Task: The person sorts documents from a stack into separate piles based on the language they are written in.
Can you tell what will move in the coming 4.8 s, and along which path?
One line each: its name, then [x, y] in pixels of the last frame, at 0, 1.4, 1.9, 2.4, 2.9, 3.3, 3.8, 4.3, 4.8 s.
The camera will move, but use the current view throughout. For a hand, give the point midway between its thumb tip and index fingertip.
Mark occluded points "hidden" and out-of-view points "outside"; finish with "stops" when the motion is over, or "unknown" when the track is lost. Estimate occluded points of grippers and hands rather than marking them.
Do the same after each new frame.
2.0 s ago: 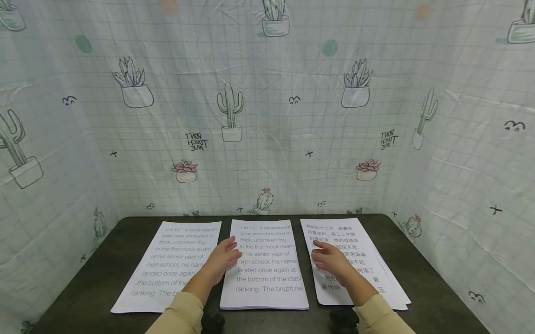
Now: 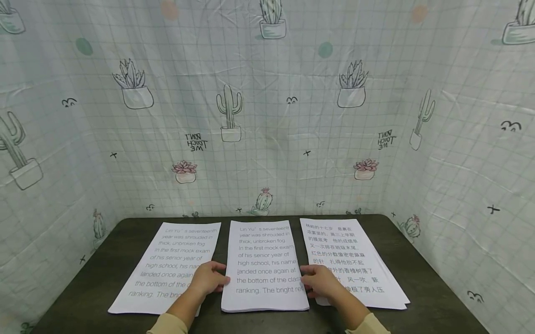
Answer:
white sheet with English text: [263, 263] [263, 246] [252, 243] [232, 241] [212, 242] [200, 245] [188, 248] [178, 252] [171, 257]
left hand: [236, 273] [238, 259] [225, 258] [204, 257] [185, 260] [172, 265] [158, 267] [146, 268] [140, 272]
right hand: [310, 273] [310, 264] [299, 258] [279, 256] [261, 257] [248, 260] [236, 264] [224, 268] [217, 272]

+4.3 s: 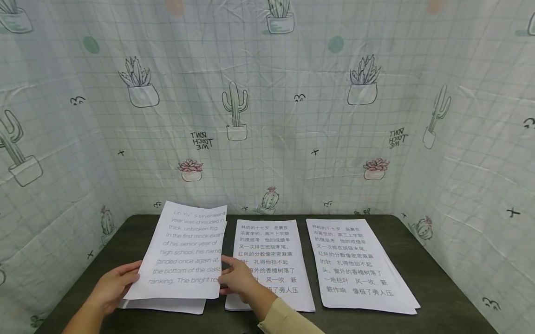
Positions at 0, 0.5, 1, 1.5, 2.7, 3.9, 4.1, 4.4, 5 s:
white sheet with English text: [184, 250] [177, 255] [176, 260] stops
left hand: [153, 266] [147, 269] [146, 271] [146, 272] [162, 258] [235, 252] [239, 254] [242, 255] [241, 259]
right hand: [229, 268] [223, 272] [220, 275] [219, 277] [237, 261] [283, 255] [292, 256] [303, 255] [317, 258]

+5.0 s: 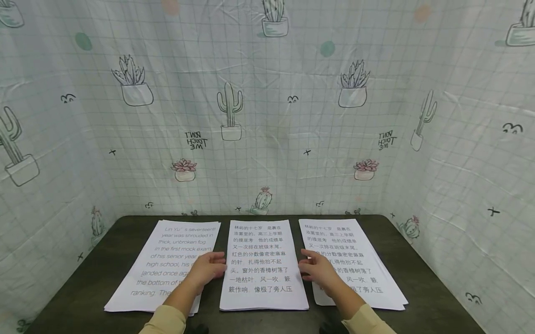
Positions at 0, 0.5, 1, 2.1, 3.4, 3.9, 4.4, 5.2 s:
white sheet with Chinese text: [262, 263] [262, 263] [263, 262] [263, 260] [281, 241] [300, 243] [315, 242] [338, 251]
left hand: [235, 259] [234, 266] [237, 272] [235, 267] [254, 255] [273, 256] [288, 256] [312, 265]
right hand: [310, 257] [310, 267] [308, 272] [307, 271] [327, 257] [346, 260] [363, 261] [389, 267]

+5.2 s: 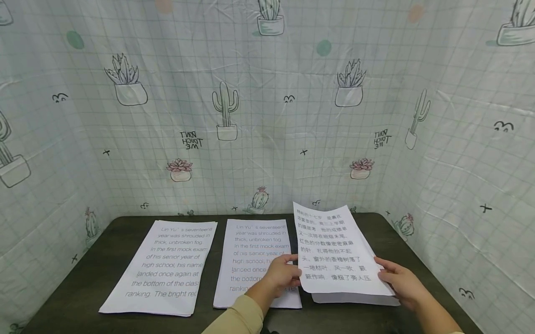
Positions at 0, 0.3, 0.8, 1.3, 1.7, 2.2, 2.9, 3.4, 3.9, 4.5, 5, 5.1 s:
white sheet with Chinese text: [334, 250] [338, 253] [340, 257] stops
left hand: [309, 264] [314, 266] [318, 269] [318, 268] [316, 267] [306, 259] [266, 247] [239, 245] [227, 250] [228, 259] [232, 269] [232, 270]
right hand: [384, 265] [390, 267] [393, 270] [394, 271] [396, 269] [393, 260] [352, 249] [327, 247] [308, 251] [305, 264] [305, 268] [305, 268]

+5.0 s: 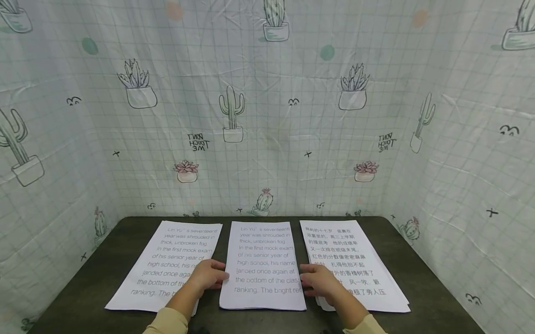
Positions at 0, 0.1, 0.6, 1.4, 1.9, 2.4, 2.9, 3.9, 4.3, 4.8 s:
white sheet with English text: [262, 263] [262, 263] [264, 261] [266, 253] [263, 244] [246, 242] [226, 243] [193, 249] [183, 251] [176, 255]
left hand: [236, 270] [237, 271] [237, 270] [240, 262] [236, 259] [220, 258] [199, 258] [165, 267] [153, 269] [146, 271]
right hand: [309, 270] [309, 270] [310, 270] [311, 267] [309, 261] [293, 257] [272, 256] [241, 261] [229, 262] [222, 268]

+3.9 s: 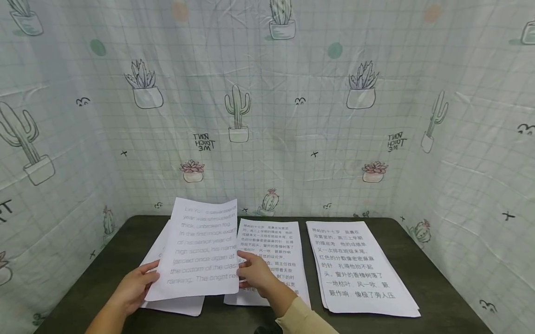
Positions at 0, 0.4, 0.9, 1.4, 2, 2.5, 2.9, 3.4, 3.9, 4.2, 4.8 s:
white sheet with English text: [199, 249] [188, 251] [181, 255] [179, 259] [180, 263] stops
left hand: [172, 267] [159, 268] [153, 270] [151, 272] [151, 272] [153, 269] [148, 263] [166, 256] [190, 253] [203, 252] [229, 252]
right hand: [246, 262] [235, 263] [228, 268] [225, 273] [224, 275] [223, 276] [226, 272] [239, 264] [251, 261] [259, 259] [279, 257]

